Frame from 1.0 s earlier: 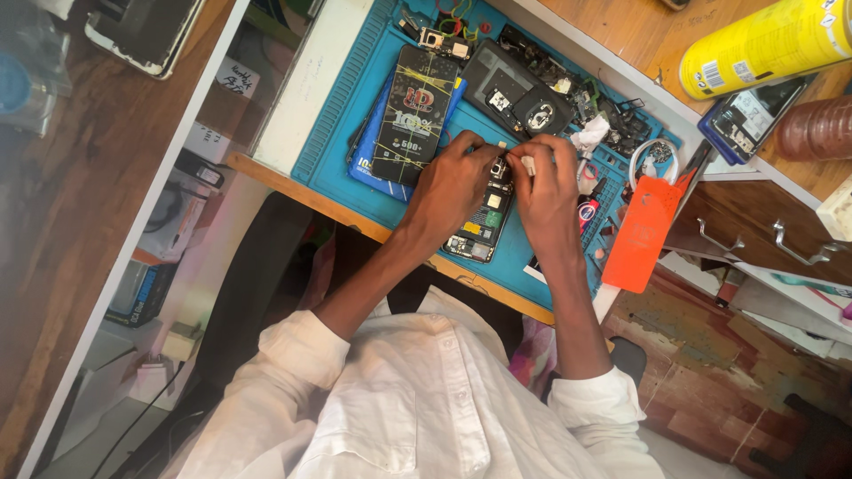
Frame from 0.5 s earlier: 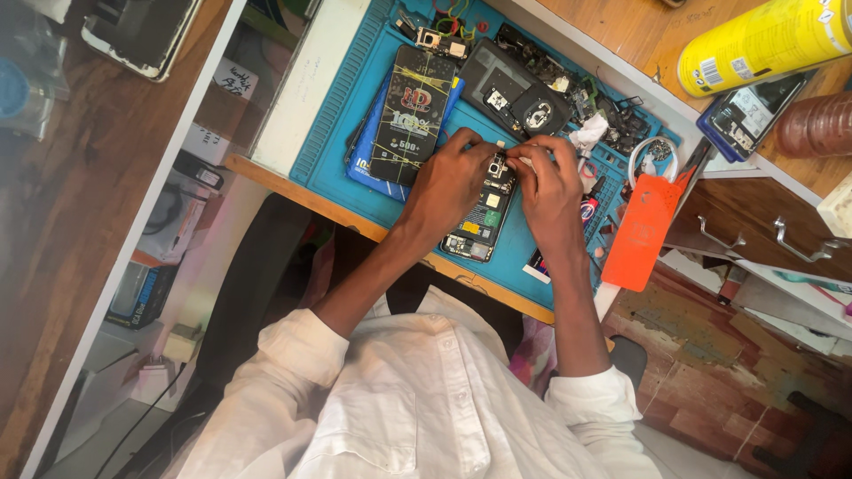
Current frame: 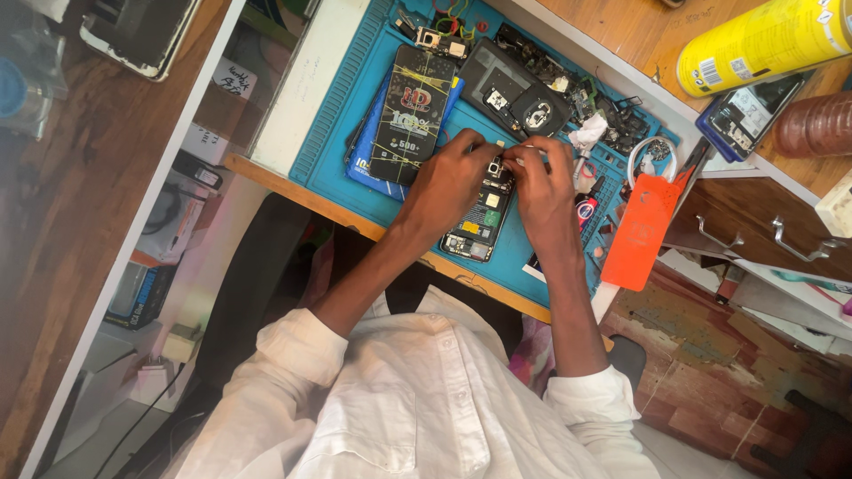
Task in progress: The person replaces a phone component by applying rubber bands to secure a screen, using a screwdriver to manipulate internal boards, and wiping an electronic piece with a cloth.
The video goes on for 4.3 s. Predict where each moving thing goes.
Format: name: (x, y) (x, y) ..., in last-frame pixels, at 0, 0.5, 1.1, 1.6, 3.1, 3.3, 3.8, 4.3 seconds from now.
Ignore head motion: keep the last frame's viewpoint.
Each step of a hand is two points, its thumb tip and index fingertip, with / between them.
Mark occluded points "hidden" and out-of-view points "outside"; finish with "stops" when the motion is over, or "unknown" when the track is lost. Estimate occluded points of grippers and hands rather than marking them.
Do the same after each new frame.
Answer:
crumpled white cloth wad: (529, 163) (534, 166) (534, 162) (537, 159) (513, 195) (500, 198) (494, 207) (488, 204)
left hand: (479, 167)/(495, 148) (477, 168)/(496, 152) (469, 175)/(493, 154) (471, 175)/(496, 154) (491, 218)/(497, 195) (488, 209)/(489, 191) (474, 213)/(487, 202) (484, 213)/(480, 193)
right hand: (513, 166)/(510, 154) (513, 156)/(518, 148) (506, 157)/(519, 149) (505, 158)/(523, 150) (514, 200)/(520, 173) (501, 207)/(507, 179) (515, 205)/(500, 199) (511, 206)/(492, 201)

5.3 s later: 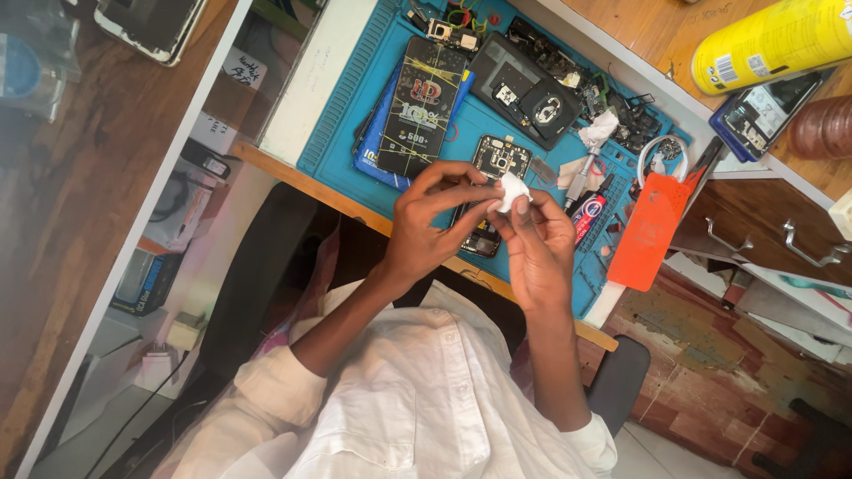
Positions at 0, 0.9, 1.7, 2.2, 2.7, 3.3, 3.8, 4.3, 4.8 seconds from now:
crumpled white cloth wad: (513, 192) (514, 159) (507, 160) (503, 163) (513, 160) stops
right hand: (524, 202)/(515, 193) (513, 177)/(516, 160) (508, 181)/(504, 162) (511, 185)/(503, 165) (518, 186)/(510, 162) (521, 180)/(512, 155) (518, 180)/(507, 156) stops

